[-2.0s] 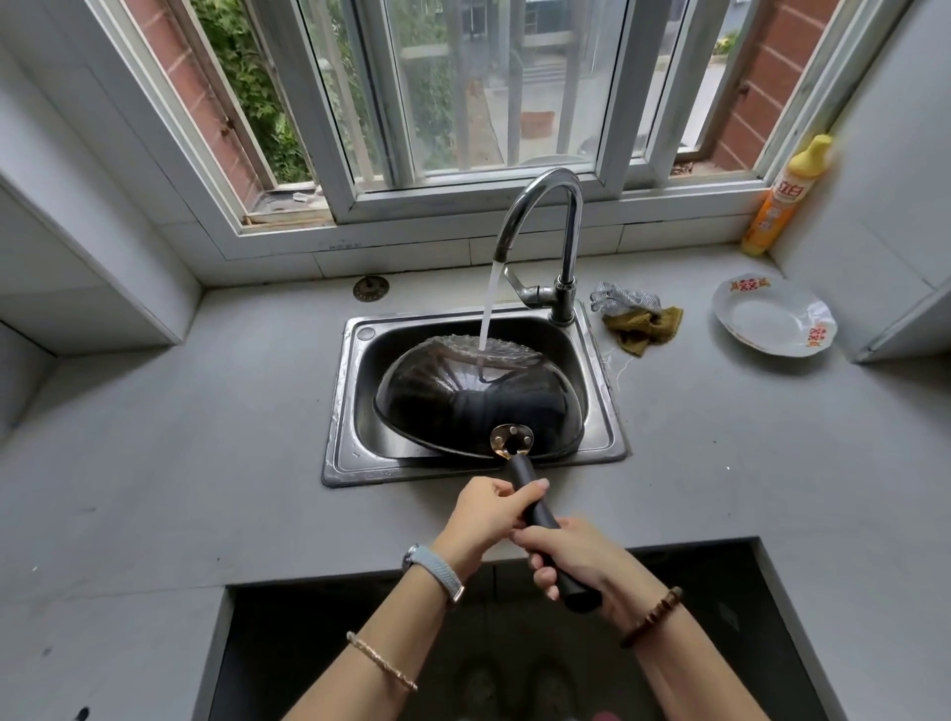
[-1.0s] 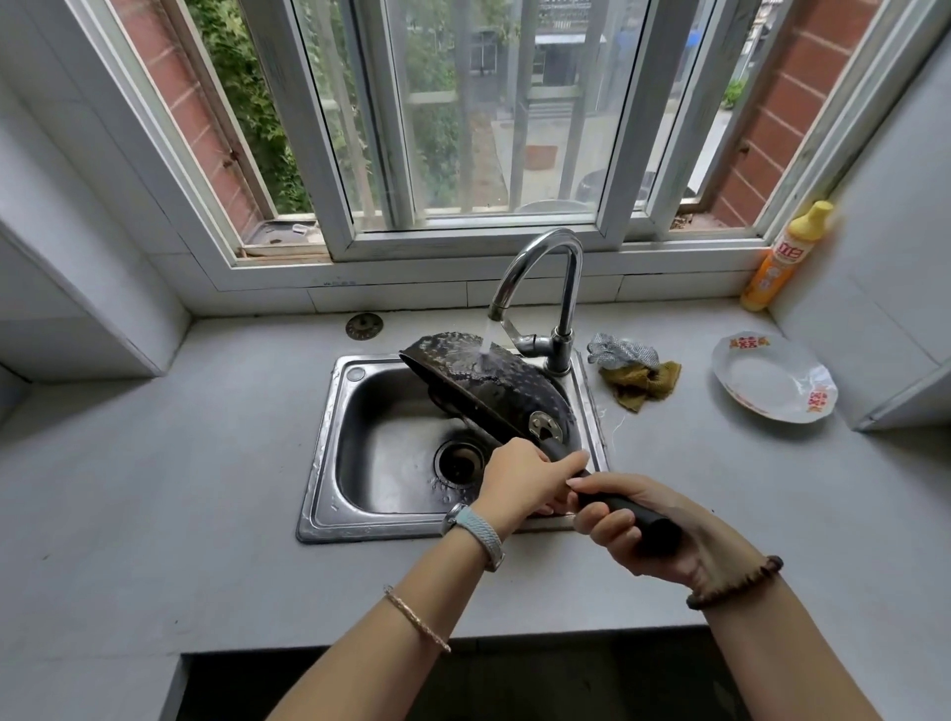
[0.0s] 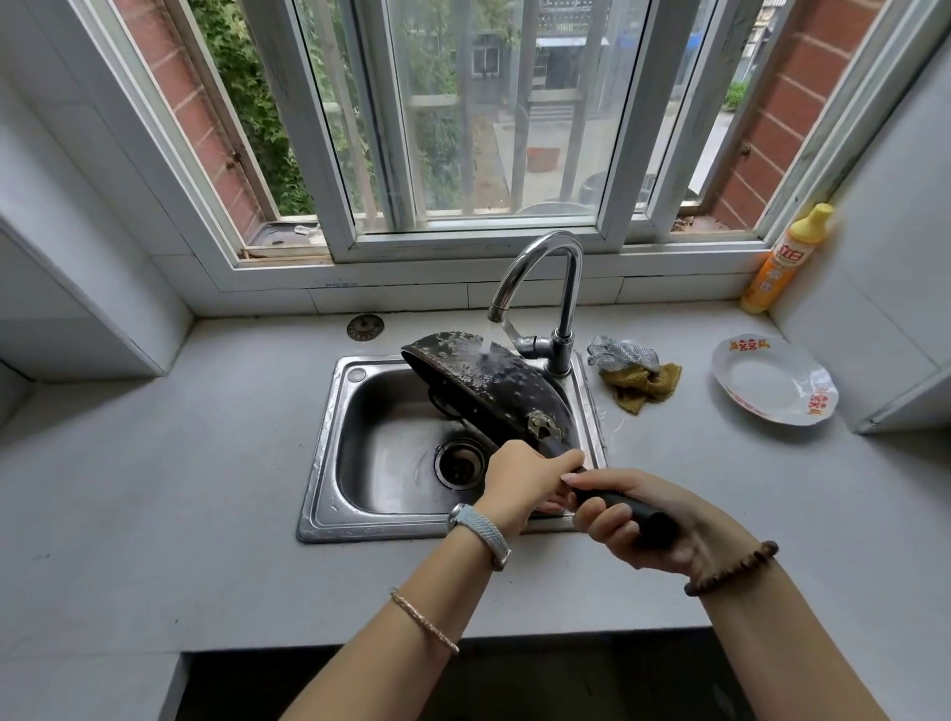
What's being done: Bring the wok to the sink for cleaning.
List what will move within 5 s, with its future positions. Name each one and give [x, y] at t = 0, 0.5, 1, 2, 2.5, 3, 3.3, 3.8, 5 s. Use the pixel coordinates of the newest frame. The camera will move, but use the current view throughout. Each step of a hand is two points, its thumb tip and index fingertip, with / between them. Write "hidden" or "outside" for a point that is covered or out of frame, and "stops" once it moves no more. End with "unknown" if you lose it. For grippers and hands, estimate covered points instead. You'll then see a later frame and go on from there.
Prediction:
black wok with long handle: [490, 388] [467, 390] [444, 403] [428, 399] [442, 383] [467, 375] [466, 385] [453, 428] [474, 463]
left hand: [589, 453]/[563, 490] [539, 443]/[533, 474] [493, 444]/[491, 465] [444, 424]/[443, 438] unknown
right hand: [561, 482]/[569, 499] [506, 470]/[517, 493] [451, 480]/[457, 484] [403, 434]/[389, 453] [412, 393]/[396, 416] [456, 377]/[451, 392] [452, 405]/[446, 429] [449, 488]/[442, 507] [503, 611]/[514, 611]

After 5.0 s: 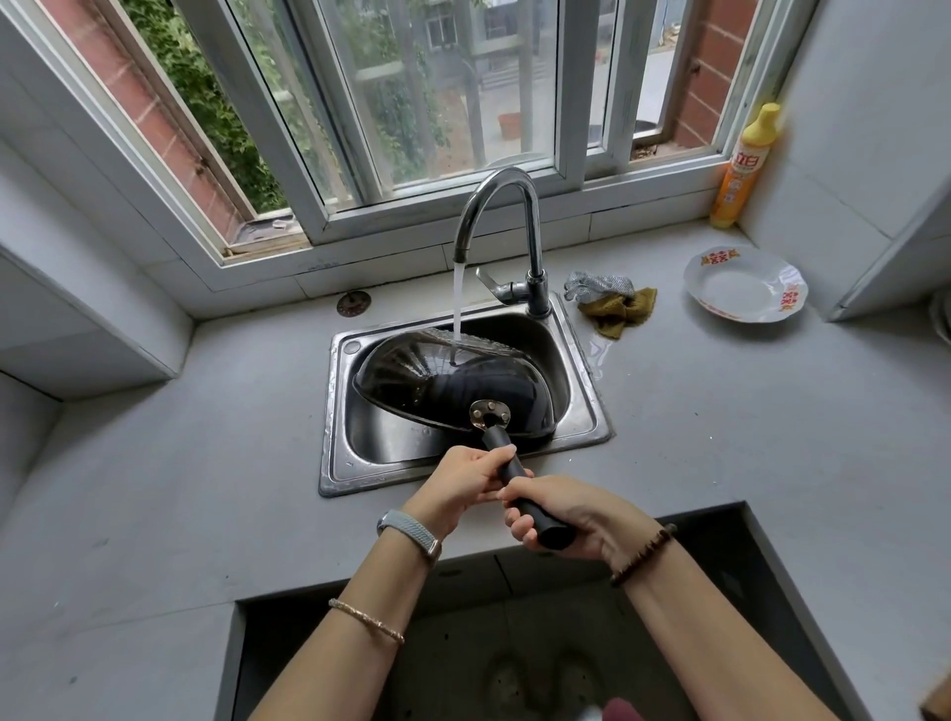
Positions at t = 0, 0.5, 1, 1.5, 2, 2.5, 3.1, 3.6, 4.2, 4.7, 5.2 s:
black wok with long handle: [456, 385] [465, 341] [468, 320] [469, 317] [458, 330] [439, 369] [427, 408] [428, 427] [441, 427] stops
left hand: [514, 449]/[520, 475] [536, 393]/[511, 424] [557, 365]/[545, 400] [556, 362]/[547, 394] [530, 381]/[512, 407] [502, 425]/[494, 448] [493, 487]/[490, 506] [499, 522]/[483, 539] [503, 536]/[500, 547] [506, 551]/[494, 583] [506, 550]/[500, 583]
right hand: [497, 500]/[505, 498] [519, 424]/[525, 431] [549, 385]/[545, 394] [549, 382]/[549, 388] [510, 405]/[517, 417] [483, 467]/[488, 469] [469, 545]/[470, 542] [466, 571]/[469, 575] [482, 584]/[485, 585] [483, 598]/[495, 610] [484, 595]/[493, 606]

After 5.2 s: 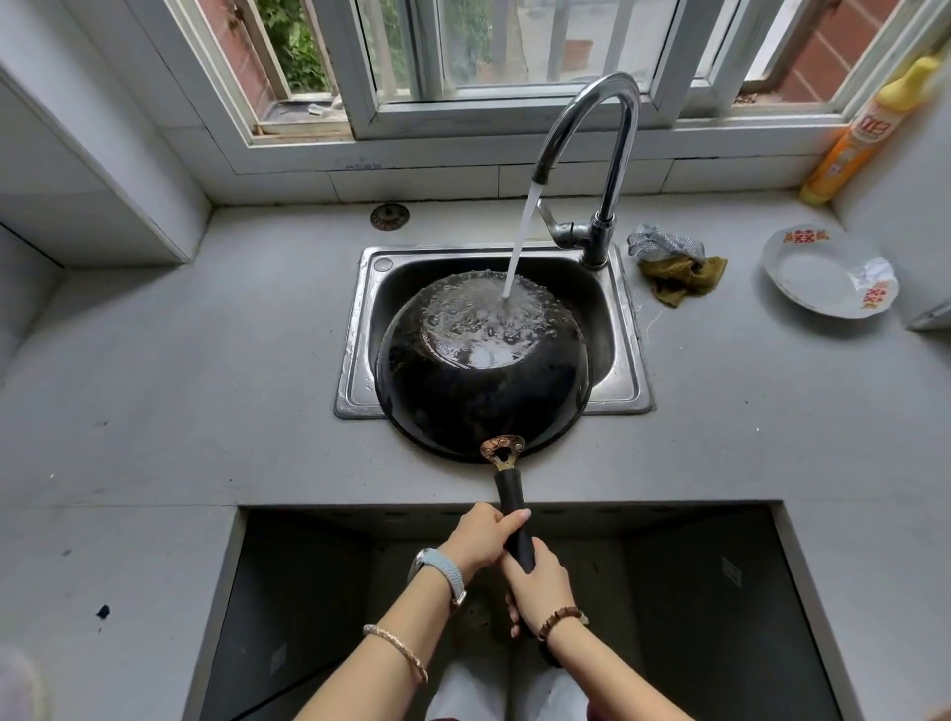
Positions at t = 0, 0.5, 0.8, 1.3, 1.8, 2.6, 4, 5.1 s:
black wok with long handle: [483, 364] [484, 366] [484, 368] [486, 368] [489, 340] [517, 288] [540, 260] [501, 292]
left hand: [529, 508]/[517, 539] [530, 509]/[520, 542] [531, 497]/[513, 533] [534, 483]/[524, 514] [549, 439]/[516, 474] [609, 371]/[589, 409] [653, 336]/[620, 376] [572, 363]/[563, 396]
right hand: [499, 548]/[506, 559] [500, 549]/[506, 559] [499, 543]/[507, 553] [503, 536]/[505, 542] [507, 490]/[501, 495] [582, 399]/[586, 411] [652, 344]/[648, 361] [541, 390]/[540, 409]

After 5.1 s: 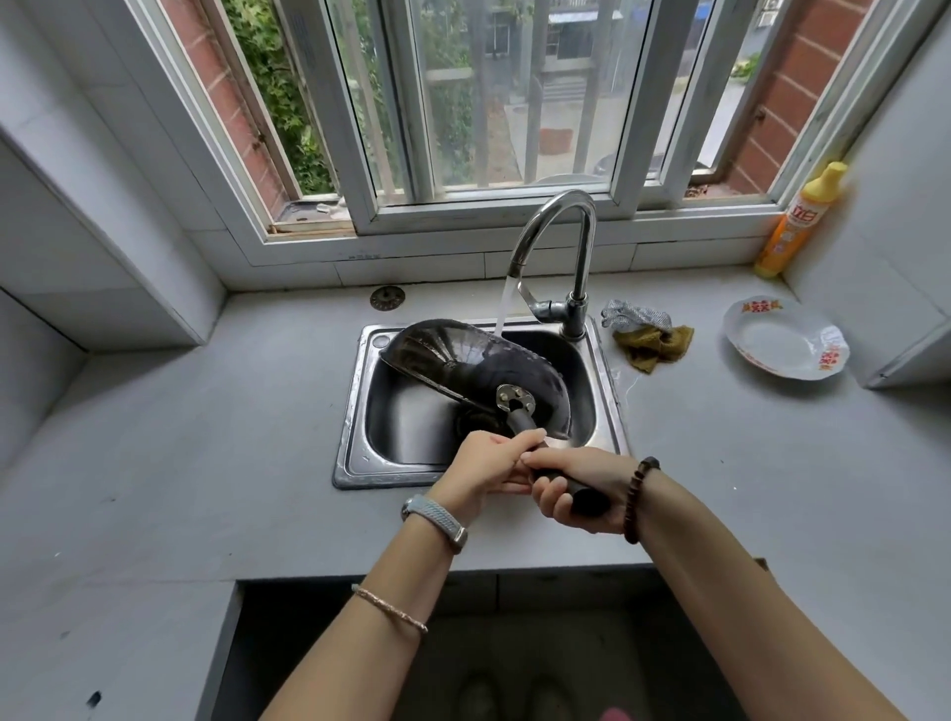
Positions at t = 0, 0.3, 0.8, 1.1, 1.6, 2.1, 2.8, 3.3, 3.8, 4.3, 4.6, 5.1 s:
black wok with long handle: [478, 373] [465, 383] [459, 384] [462, 376] [472, 346] [486, 330] [489, 336] [491, 383] [483, 419] [479, 434] [474, 438] [474, 442]
left hand: [545, 433]/[537, 464] [519, 441]/[516, 468] [498, 428]/[476, 457] [487, 410]/[466, 443] [491, 363]/[474, 394] [494, 349]/[498, 368] [517, 349]/[512, 371] [528, 428]/[514, 448] [541, 490]/[549, 510] [535, 535]/[543, 554] [540, 556]/[545, 572] [539, 574]/[538, 590]
right hand: [516, 459]/[516, 477] [499, 465]/[496, 481] [502, 443]/[476, 467] [496, 419]/[467, 441] [495, 366]/[455, 381] [525, 333]/[495, 343] [535, 344]/[510, 351] [536, 446]/[515, 466] [529, 527]/[518, 531] [520, 592]/[518, 597] [513, 605]/[522, 607] [517, 619]/[517, 617]

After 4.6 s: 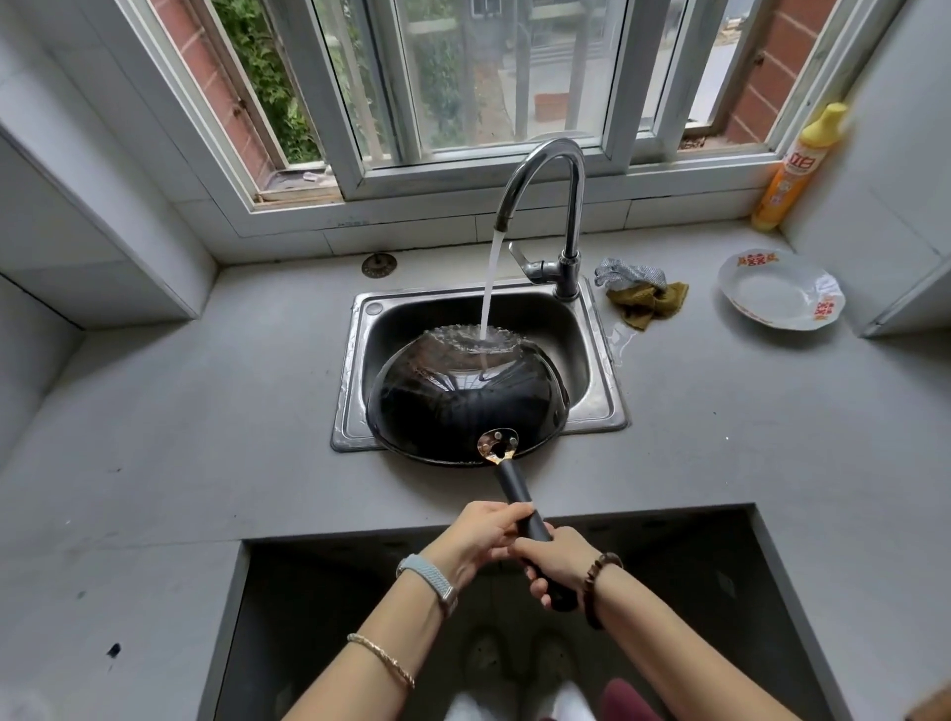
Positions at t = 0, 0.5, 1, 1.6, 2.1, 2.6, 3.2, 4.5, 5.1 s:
black wok with long handle: [467, 394] [467, 398] [467, 397] [468, 400] [447, 386] [390, 350] [307, 286] [251, 227] [236, 214]
left hand: [534, 505]/[540, 520] [533, 522]/[534, 538] [533, 543]/[533, 555] [531, 524]/[532, 537] [524, 511]/[512, 531] [477, 484]/[456, 512] [412, 442]/[399, 460] [381, 411]/[367, 429] [383, 402]/[364, 431]
right hand: [508, 550]/[517, 551] [512, 564]/[513, 562] [513, 582]/[518, 590] [512, 565]/[522, 569] [500, 555]/[507, 559] [447, 542]/[450, 545] [374, 504]/[376, 513] [338, 490]/[341, 494] [337, 482]/[338, 486]

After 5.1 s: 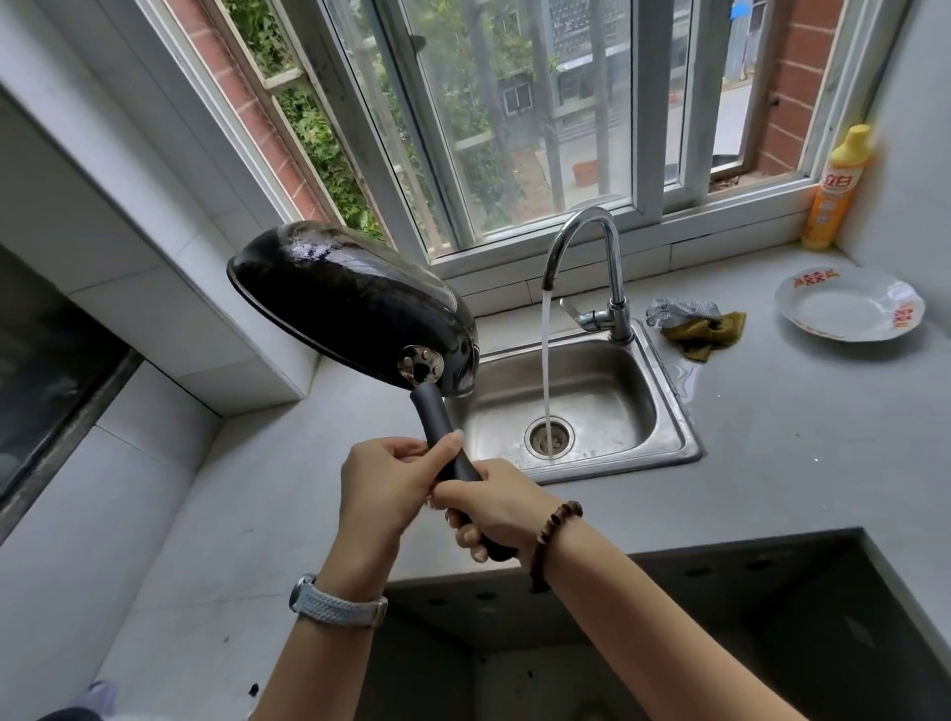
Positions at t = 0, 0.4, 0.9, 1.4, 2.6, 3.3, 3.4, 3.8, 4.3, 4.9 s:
black wok with long handle: [355, 306] [391, 346] [385, 316] [372, 334] [509, 400] [559, 423] [557, 422] stops
left hand: [463, 431]/[451, 458] [482, 452]/[476, 477] [499, 403]/[472, 431] [461, 439]/[455, 454] [570, 505]/[576, 520] [615, 523]/[619, 537] [614, 522]/[617, 535] [621, 539]/[613, 561] [646, 574]/[650, 605] [637, 555]/[635, 578]
right hand: [434, 498]/[435, 501] [458, 518]/[462, 519] [454, 513]/[465, 508] [416, 540]/[464, 530] [533, 563]/[573, 563] [575, 572]/[617, 571] [574, 575]/[616, 575] [575, 599]/[599, 614] [603, 632]/[609, 618] [593, 609]/[601, 608]

